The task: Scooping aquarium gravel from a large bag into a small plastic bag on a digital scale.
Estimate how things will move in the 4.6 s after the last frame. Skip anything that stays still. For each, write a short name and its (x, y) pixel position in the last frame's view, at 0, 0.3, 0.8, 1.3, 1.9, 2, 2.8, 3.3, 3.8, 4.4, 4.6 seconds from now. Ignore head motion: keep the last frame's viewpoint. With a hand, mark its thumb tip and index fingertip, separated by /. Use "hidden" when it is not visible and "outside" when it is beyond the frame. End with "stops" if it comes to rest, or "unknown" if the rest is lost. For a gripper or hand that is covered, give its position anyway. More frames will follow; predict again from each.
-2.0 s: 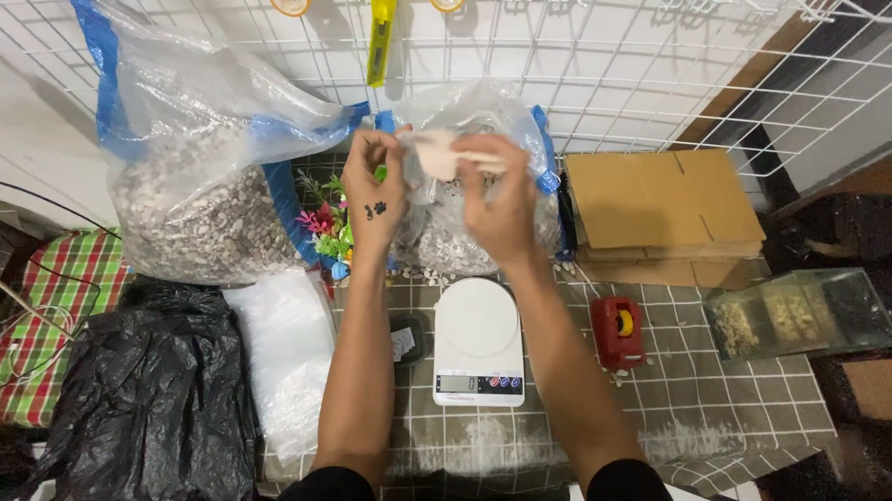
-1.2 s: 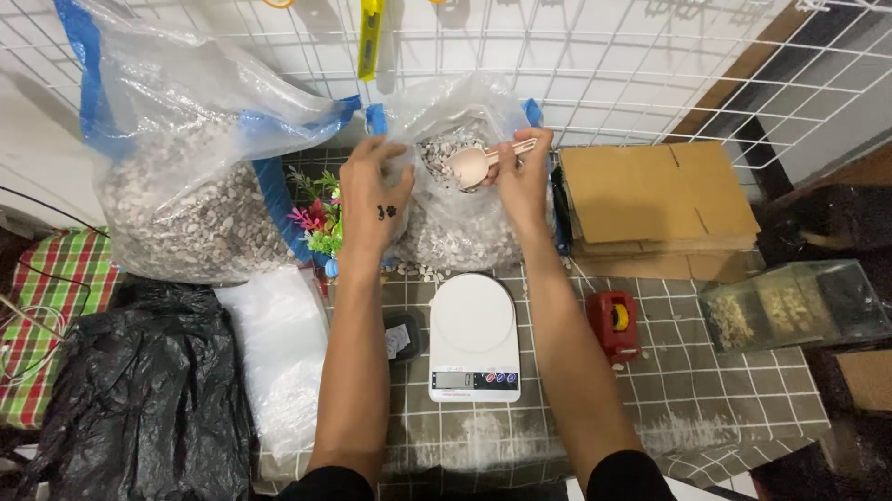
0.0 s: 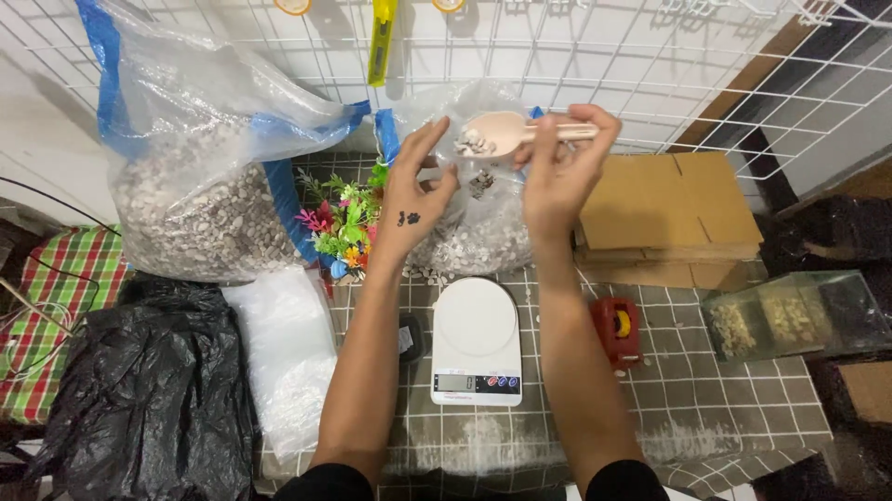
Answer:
pale pink plastic scoop: (502, 134) (468, 145) (467, 141) (509, 138) (503, 175) (498, 175) (490, 172) (485, 169) (516, 142) (452, 153) (470, 138)
small clear plastic bag: (449, 181) (444, 187) (438, 184) (433, 181) (419, 187) (420, 188) (400, 193) (434, 187) (434, 183) (431, 183) (422, 181)
left hand: (452, 170)/(447, 119) (440, 173)/(438, 128) (427, 161)/(430, 129) (415, 166)/(433, 143) (383, 146)/(413, 122) (404, 152)/(414, 127) (413, 184)/(394, 173) (438, 194)/(440, 149) (434, 184)/(440, 143) (430, 181)/(427, 132) (419, 178)/(423, 130)
right hand: (551, 120)/(577, 109) (494, 143)/(500, 134) (490, 144)/(501, 137) (548, 121)/(566, 107) (535, 142)/(548, 120) (526, 145)/(538, 129) (517, 143)/(525, 138) (521, 147)/(531, 139) (570, 127)/(588, 120) (453, 159)/(464, 150) (500, 142)/(513, 132)

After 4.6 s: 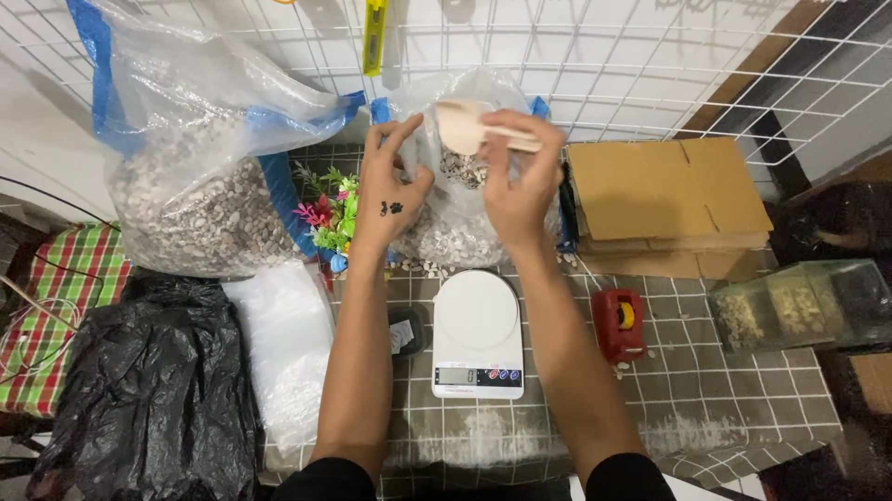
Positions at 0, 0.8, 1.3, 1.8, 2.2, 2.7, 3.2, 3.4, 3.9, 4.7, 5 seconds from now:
pale pink plastic scoop: (467, 128) (472, 128) (503, 162) (481, 157) (504, 140) (480, 129) (454, 132) (489, 153) (488, 158) (496, 160) (483, 167)
small clear plastic bag: (421, 173) (410, 173) (411, 174) (414, 170) (414, 170) (421, 169) (417, 171) (416, 168) (414, 168) (436, 200) (438, 201)
left hand: (418, 170)/(420, 120) (397, 166)/(415, 125) (398, 164)/(418, 127) (402, 167)/(418, 129) (406, 167)/(419, 126) (414, 168)/(423, 123) (411, 168)/(411, 118) (409, 169)/(410, 119) (405, 169)/(411, 123) (451, 195)/(452, 183) (439, 206)/(449, 189)
right hand: (498, 131)/(511, 120) (501, 133)/(515, 113) (528, 128)/(541, 119) (519, 140)/(526, 136) (552, 128)/(567, 123) (541, 114)/(557, 106) (485, 138)/(493, 129) (519, 122)/(527, 98) (522, 130)/(528, 130) (528, 116)/(540, 92) (501, 142)/(514, 111)

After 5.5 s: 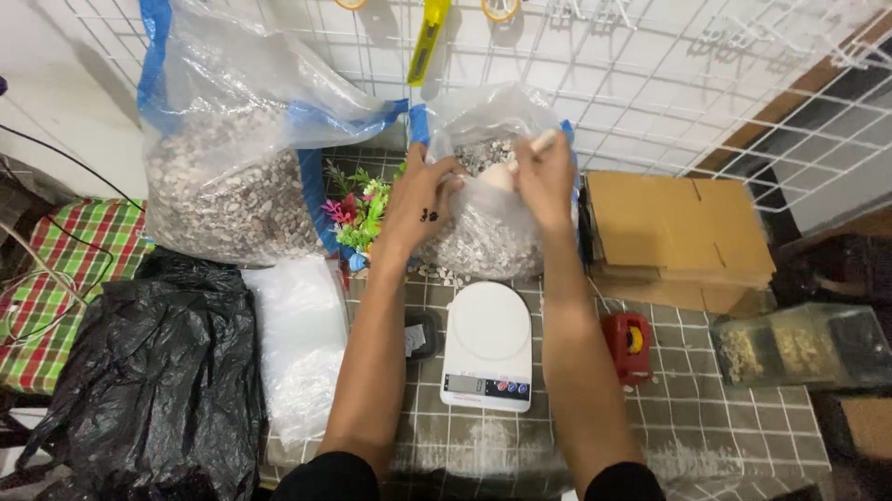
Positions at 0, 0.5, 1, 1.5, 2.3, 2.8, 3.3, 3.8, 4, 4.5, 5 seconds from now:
pale pink plastic scoop: (500, 174) (494, 162) (486, 159) (488, 161) (535, 145) (514, 167) (529, 176) (517, 177) (522, 168) (492, 155) (517, 159)
left hand: (461, 181)/(463, 179) (460, 179)/(465, 180) (459, 182)/(466, 181) (456, 176)/(464, 179) (468, 189)/(474, 193) (472, 207)/(461, 216) (439, 178)/(453, 150) (436, 184)/(440, 167) (449, 189)/(449, 162) (433, 170)/(444, 147) (417, 164)/(435, 147)
right hand: (522, 141)/(535, 142) (491, 140)/(501, 143) (478, 145)/(490, 136) (491, 131)/(503, 128) (517, 136)/(528, 126) (534, 139)/(540, 135) (562, 148)/(572, 145) (555, 158)/(571, 150) (570, 153)/(586, 148) (548, 141)/(564, 135) (553, 140)/(564, 126)

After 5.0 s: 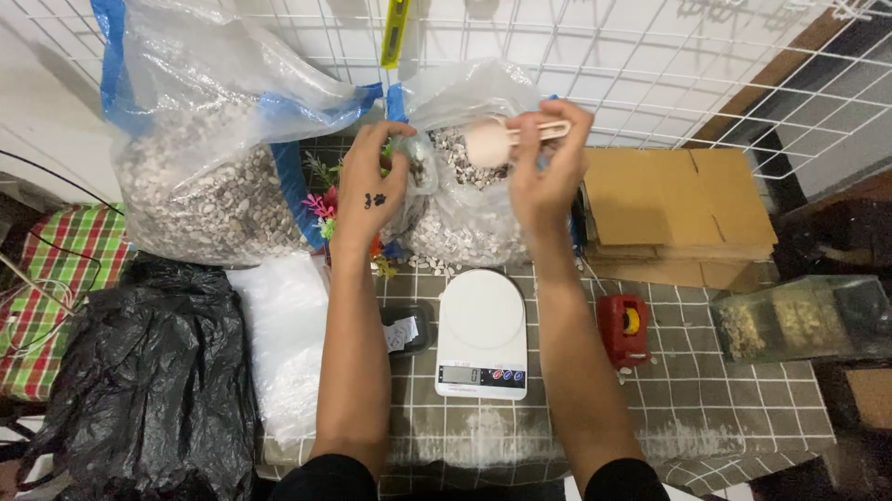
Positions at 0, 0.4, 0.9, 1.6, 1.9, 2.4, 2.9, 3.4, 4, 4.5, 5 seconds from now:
pale pink plastic scoop: (493, 142) (497, 160) (515, 145) (456, 146) (427, 158) (511, 163) (484, 161) (531, 136) (434, 155) (501, 165) (487, 159)
small clear plastic bag: (417, 181) (416, 182) (416, 179) (408, 191) (404, 196) (408, 188) (413, 180) stops
left hand: (392, 152)/(409, 134) (404, 154)/(415, 145) (411, 155)/(390, 125) (397, 146)/(403, 139) (392, 146)/(400, 141) (381, 141)/(388, 135) (392, 147)/(392, 138) (393, 154)/(389, 151) (394, 143)/(397, 143) (390, 144)/(389, 133) (396, 147)/(388, 128)
right hand: (529, 120)/(540, 104) (534, 141)/(545, 138) (568, 131)/(582, 123) (510, 128)/(526, 120) (434, 159)/(442, 149) (547, 126)/(558, 116) (521, 145)/(531, 135) (590, 122)/(607, 119) (461, 147)/(470, 142) (526, 133)/(538, 124) (528, 146)/(537, 138)

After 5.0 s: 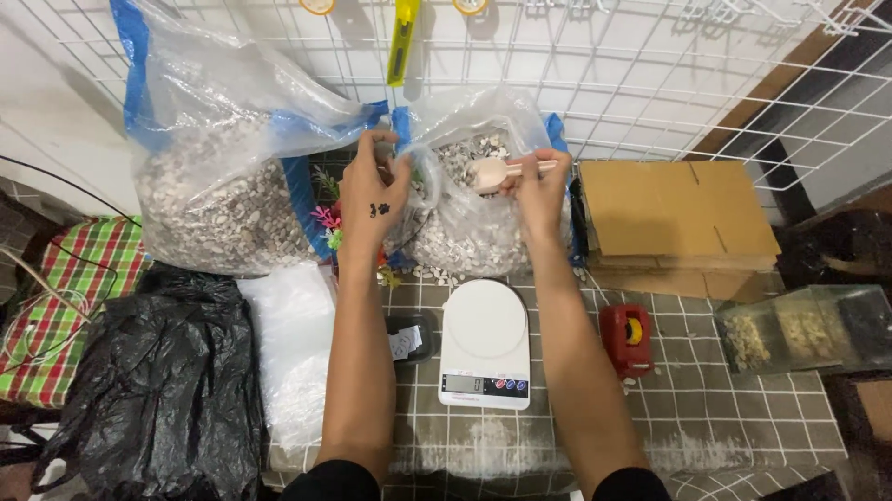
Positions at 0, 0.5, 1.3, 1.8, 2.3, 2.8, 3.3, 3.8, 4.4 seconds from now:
pale pink plastic scoop: (492, 173) (547, 148) (476, 159) (493, 184) (500, 164) (500, 164) (500, 164) (500, 164) (509, 173)
small clear plastic bag: (421, 195) (417, 194) (413, 195) (433, 218) (507, 291) (510, 299) (498, 335) (500, 335) (503, 356)
left hand: (402, 160)/(394, 142) (399, 160)/(388, 159) (395, 152)/(404, 157) (438, 160)/(442, 168) (510, 250)/(501, 205) (441, 289)/(449, 271) (444, 314)/(459, 300) (487, 339)/(481, 330) (479, 348)/(485, 341)
right hand: (531, 159)/(540, 152) (605, 138)/(620, 136) (505, 147)/(514, 142) (511, 199)/(519, 164) (501, 261)/(507, 270) (494, 318)/(541, 237) (521, 336)/(527, 282) (565, 293)/(560, 282) (538, 194)/(539, 191)

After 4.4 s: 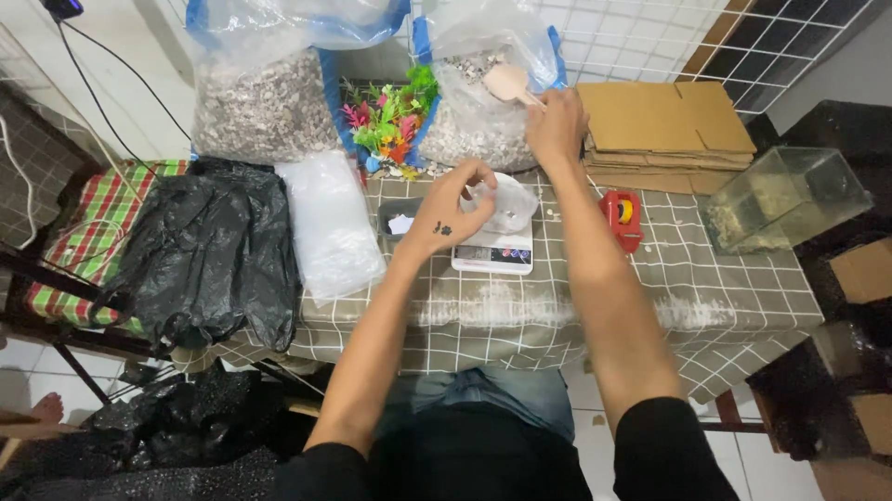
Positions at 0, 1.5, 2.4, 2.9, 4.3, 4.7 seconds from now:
pale pink plastic scoop: (510, 85) (544, 188) (521, 177) (555, 178) (556, 181) (535, 186)
small clear plastic bag: (507, 205) (519, 198) (502, 187) (514, 189) (497, 189) (497, 191)
left hand: (486, 199)/(492, 190) (530, 173)/(533, 170) (495, 207)/(498, 158) (514, 159)/(525, 159) (471, 166)/(478, 161) (471, 175)/(481, 164)
right hand: (537, 106)/(538, 105) (580, 178)/(565, 181) (574, 166)/(559, 169) (616, 165)/(589, 167) (626, 151)/(591, 166) (580, 158)/(553, 173)

